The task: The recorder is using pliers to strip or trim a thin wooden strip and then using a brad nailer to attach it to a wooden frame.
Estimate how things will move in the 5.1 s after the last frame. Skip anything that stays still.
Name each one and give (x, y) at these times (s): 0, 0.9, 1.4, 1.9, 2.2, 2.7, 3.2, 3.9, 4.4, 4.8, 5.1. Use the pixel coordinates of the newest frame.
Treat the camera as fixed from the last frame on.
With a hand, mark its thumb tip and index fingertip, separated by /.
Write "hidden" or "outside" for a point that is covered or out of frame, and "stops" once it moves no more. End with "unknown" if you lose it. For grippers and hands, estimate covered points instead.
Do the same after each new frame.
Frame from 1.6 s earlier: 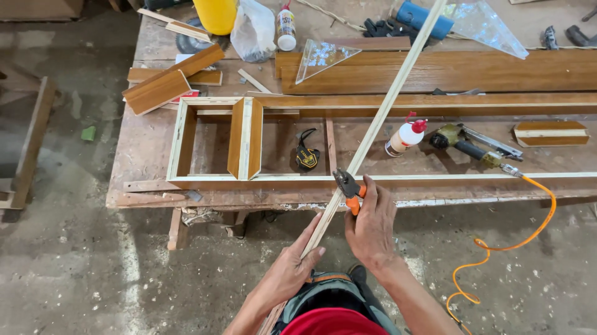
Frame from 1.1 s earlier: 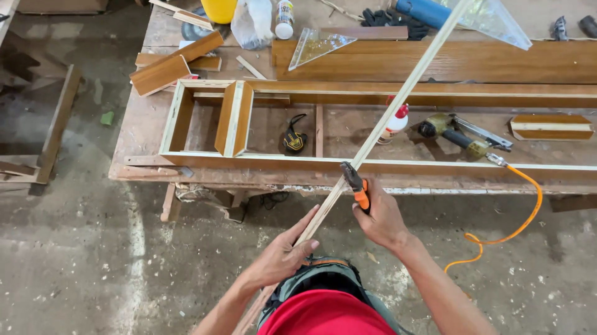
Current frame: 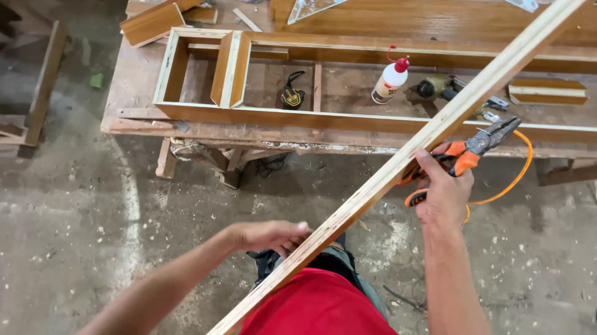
long thin wooden strip: (401, 163) (394, 161) (387, 162) (371, 168) (363, 167) (359, 170) (379, 137) (371, 137) (377, 132) (376, 130) (394, 129)
orange-handled pliers: (464, 155) (379, 251) (378, 246) (374, 243) (376, 241) (368, 239) (352, 210) (346, 196) (346, 204) (391, 184) (384, 162)
left hand: (304, 226)/(313, 234) (313, 213)/(320, 185) (316, 217)/(321, 187) (309, 215)/(312, 185) (305, 210)/(310, 182) (300, 212)/(306, 182) (305, 215)/(307, 180) (315, 211)/(313, 179) (311, 212)/(312, 179) (308, 207)/(309, 173) (309, 213)/(312, 180)
right hand: (419, 152)/(436, 151) (378, 250)/(363, 239) (371, 258)/(363, 239) (370, 260)/(353, 243) (374, 258)/(358, 241) (362, 257)/(355, 265) (335, 223)/(333, 232) (329, 202)/(327, 204) (346, 212)/(327, 212) (378, 185)/(391, 167) (393, 163)/(409, 139)

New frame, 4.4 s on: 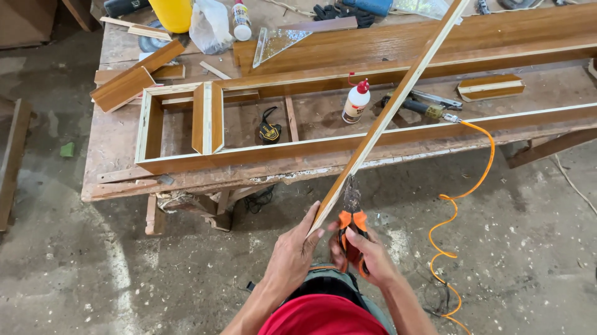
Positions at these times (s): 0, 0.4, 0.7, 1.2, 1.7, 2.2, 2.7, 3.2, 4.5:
long thin wooden strip: (366, 147) (364, 145) (381, 141) (358, 142) (349, 145) (325, 160) (304, 162) (294, 155) (300, 156)
orange-handled pliers: (352, 219) (388, 192) (377, 172) (353, 178) (351, 182) (360, 171) (328, 164) (343, 202) (322, 229)
left hand: (322, 232)/(316, 201) (319, 227)/(313, 195) (322, 231)/(317, 201) (322, 237)/(312, 206) (312, 236)/(309, 210) (301, 164)/(327, 183) (276, 262)/(253, 215) (255, 263)/(245, 246) (257, 254)/(247, 232)
right hand: (354, 226)/(336, 230) (377, 195)/(384, 177) (385, 172)/(395, 148) (360, 184)/(373, 162) (336, 201)/(334, 194) (334, 186)/(340, 179) (302, 176)/(311, 166) (337, 208)/(337, 205) (323, 243)/(312, 246)

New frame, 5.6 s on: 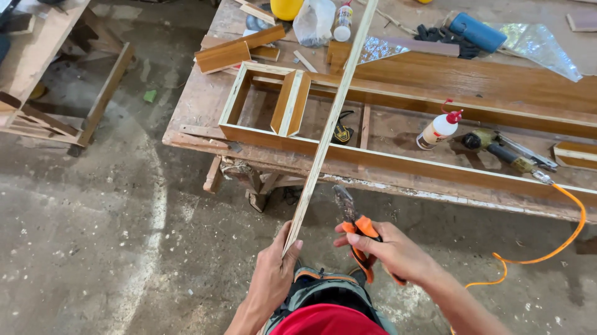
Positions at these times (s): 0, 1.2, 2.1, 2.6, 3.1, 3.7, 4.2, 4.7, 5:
long thin wooden strip: (326, 140) (361, 133) (354, 132) (377, 136) (390, 140) (385, 154) (379, 169) (397, 161) (379, 143)
orange-handled pliers: (357, 227) (358, 233) (367, 228) (373, 241) (376, 235) (364, 233) (363, 229) (366, 232) (348, 226)
left hand: (298, 240)/(291, 221) (303, 240)/(294, 210) (301, 246)/(290, 217) (301, 247)/(294, 217) (303, 253)/(298, 224) (302, 261)/(304, 236) (307, 260)/(318, 241) (315, 262)/(325, 247) (302, 258)/(308, 245)
right hand: (352, 233)/(342, 228) (345, 244)/(342, 250) (373, 237)/(347, 229) (374, 250)/(360, 257) (369, 250)/(385, 259) (357, 239)/(371, 242) (358, 232)/(361, 226) (362, 233)/(366, 228) (344, 228)/(349, 223)

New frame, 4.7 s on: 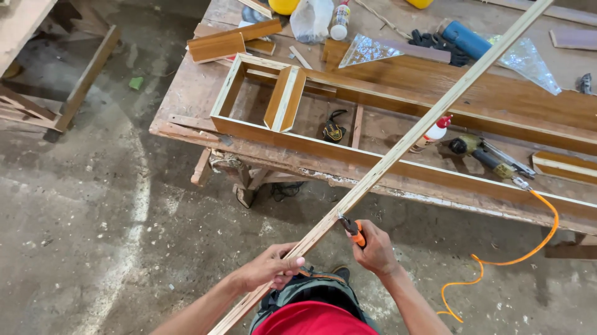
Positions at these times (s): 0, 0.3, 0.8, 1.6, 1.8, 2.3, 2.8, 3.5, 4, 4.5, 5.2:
long thin wooden strip: (387, 163) (371, 144) (280, 139) (267, 135) (263, 141) (267, 142) (266, 154) (259, 168) (255, 181) (255, 195) (258, 197)
orange-handled pliers: (354, 232) (338, 225) (277, 208) (273, 216) (273, 212) (289, 196) (277, 188) (285, 197) (303, 252) (294, 254) (276, 273)
left hand: (304, 260)/(314, 246) (291, 256)/(297, 243) (247, 237)/(251, 230) (227, 293)/(238, 307) (227, 295)/(235, 303) (227, 291)/(225, 297) (237, 306)/(227, 302) (236, 305)/(228, 303) (227, 313)/(221, 289) (229, 310)/(221, 286) (234, 311)/(226, 286)
right hand: (351, 232)/(355, 227) (333, 227)/(338, 223) (275, 215)/(283, 213) (267, 221)/(271, 229) (271, 218)/(273, 226) (289, 211)/(287, 202) (284, 198)/(288, 172) (280, 201)/(273, 198) (304, 260)/(297, 256) (305, 269)/(289, 260) (294, 280)/(272, 278)

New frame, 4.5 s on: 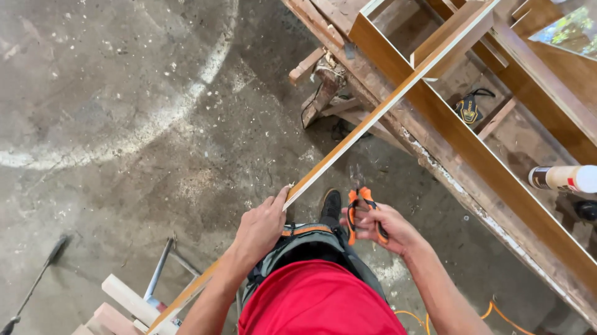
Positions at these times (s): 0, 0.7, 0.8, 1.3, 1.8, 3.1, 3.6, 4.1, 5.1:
long thin wooden strip: (368, 123) (368, 126) (368, 127) (370, 123) (376, 120) (374, 138) (372, 140) (377, 138) (346, 155)
orange-handled pliers: (361, 200) (347, 210) (349, 204) (359, 190) (356, 194) (357, 174) (358, 173) (360, 178) (370, 209)
left hand: (282, 213)/(284, 187) (285, 216)/(287, 190) (284, 213)/(286, 188) (285, 214)/(289, 185) (281, 234)/(279, 199) (293, 253)/(296, 234) (297, 251)/(299, 233) (295, 252)/(302, 228) (266, 255)/(268, 260)
right hand: (366, 220)/(350, 202) (364, 228)/(337, 211) (367, 225)/(339, 209) (379, 208)/(350, 199) (366, 210)/(350, 210) (360, 194)/(380, 166) (368, 188)/(380, 161) (364, 197)/(373, 168) (371, 216)/(358, 209)

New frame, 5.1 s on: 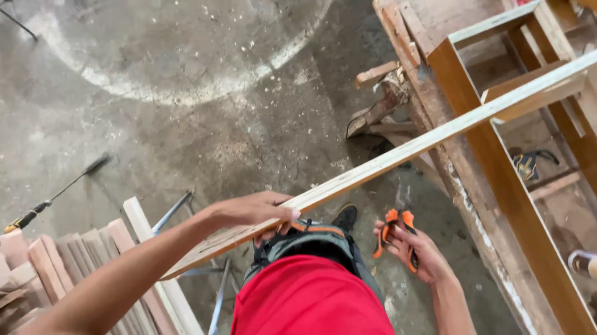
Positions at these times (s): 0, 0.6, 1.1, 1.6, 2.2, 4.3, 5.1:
long thin wooden strip: (406, 152) (371, 160) (390, 165) (384, 168) (376, 184) (441, 154) (440, 157)
orange-handled pliers: (399, 221) (348, 225) (382, 197) (367, 232) (387, 218) (400, 212) (396, 209)
left hand: (296, 216)/(292, 224) (288, 189)/(301, 206) (282, 195)/(297, 229) (258, 250)/(267, 244) (250, 260)/(271, 225) (264, 252)/(279, 215) (262, 272)/(274, 242)
right hand: (398, 227)/(386, 218) (334, 228)/(331, 216) (359, 191)/(375, 187) (360, 234)/(359, 218) (402, 248)/(409, 212) (410, 230)/(421, 227) (390, 219)/(391, 217)

